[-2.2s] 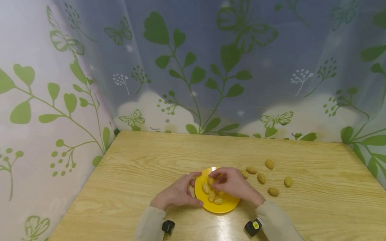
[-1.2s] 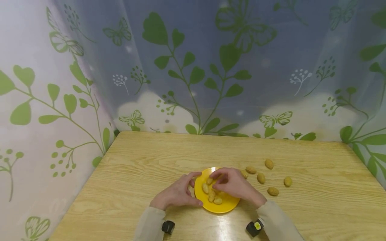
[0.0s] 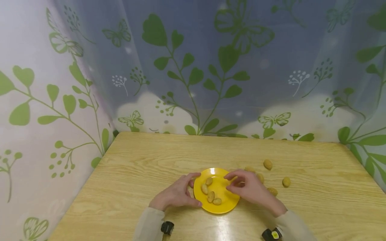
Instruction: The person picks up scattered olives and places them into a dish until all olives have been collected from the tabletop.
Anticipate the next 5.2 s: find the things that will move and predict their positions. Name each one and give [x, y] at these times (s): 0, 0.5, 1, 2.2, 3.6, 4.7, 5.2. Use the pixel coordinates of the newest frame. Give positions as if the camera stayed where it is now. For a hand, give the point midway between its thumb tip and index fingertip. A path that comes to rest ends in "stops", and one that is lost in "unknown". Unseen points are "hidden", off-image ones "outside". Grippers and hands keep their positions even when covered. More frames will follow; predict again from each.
yellow-green olive: [261, 178] hidden hidden [260, 178] [260, 178] [249, 181] [239, 185]
right hand: [224, 180] [236, 178] [248, 177] [255, 175] [255, 175] [245, 178] [236, 183]

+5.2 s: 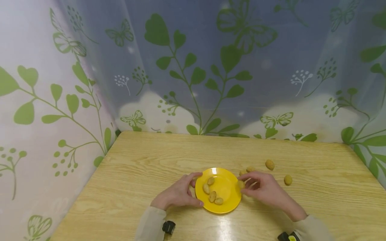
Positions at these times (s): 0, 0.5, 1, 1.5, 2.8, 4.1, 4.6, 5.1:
yellow-green olive: [241, 185] [231, 185] [224, 186] [217, 187] stops
right hand: [238, 183] [228, 183] [222, 184] [215, 186] [218, 185] [245, 185] [258, 184] [267, 184]

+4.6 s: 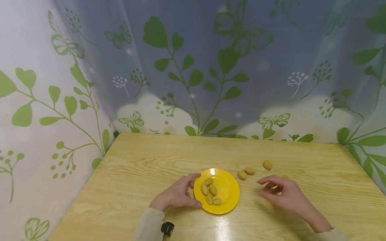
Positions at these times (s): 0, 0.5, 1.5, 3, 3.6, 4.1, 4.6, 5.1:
yellow-green olive: [271, 192] [271, 192] [271, 192] [265, 193] [253, 191] [243, 192] [233, 192] [225, 195]
right hand: [255, 184] [264, 184] [269, 190] [261, 191] [250, 189] [241, 189] [232, 190] [225, 194]

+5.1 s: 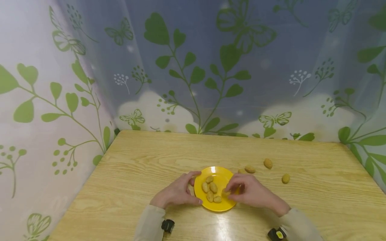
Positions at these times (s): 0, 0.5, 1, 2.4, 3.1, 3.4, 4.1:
right hand: [225, 191] [223, 193] [224, 194] [237, 189] [255, 185] [261, 183] [276, 181]

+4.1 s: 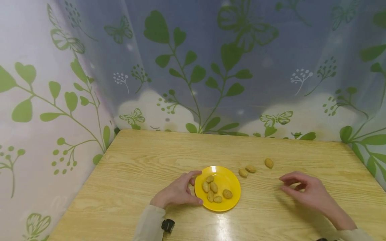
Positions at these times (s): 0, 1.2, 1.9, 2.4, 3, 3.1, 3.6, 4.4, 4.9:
yellow-green olive: hidden [287, 178] [286, 178] [286, 178] [285, 180] [286, 180] [282, 181] [267, 184] [258, 184]
right hand: [277, 180] [283, 174] [280, 175] [279, 176] [279, 177] [279, 177] [277, 179] [264, 181] [255, 181]

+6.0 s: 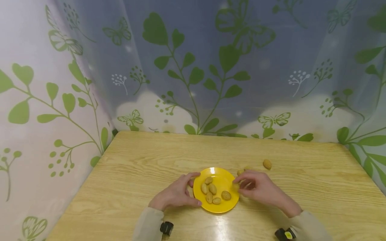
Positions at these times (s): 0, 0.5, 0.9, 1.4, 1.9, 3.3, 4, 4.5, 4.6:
yellow-green olive: [236, 186] [227, 186] [223, 187] [219, 189] stops
right hand: [234, 184] [226, 184] [222, 185] [218, 186] [219, 186] [243, 176] [258, 168] [262, 161] [262, 161]

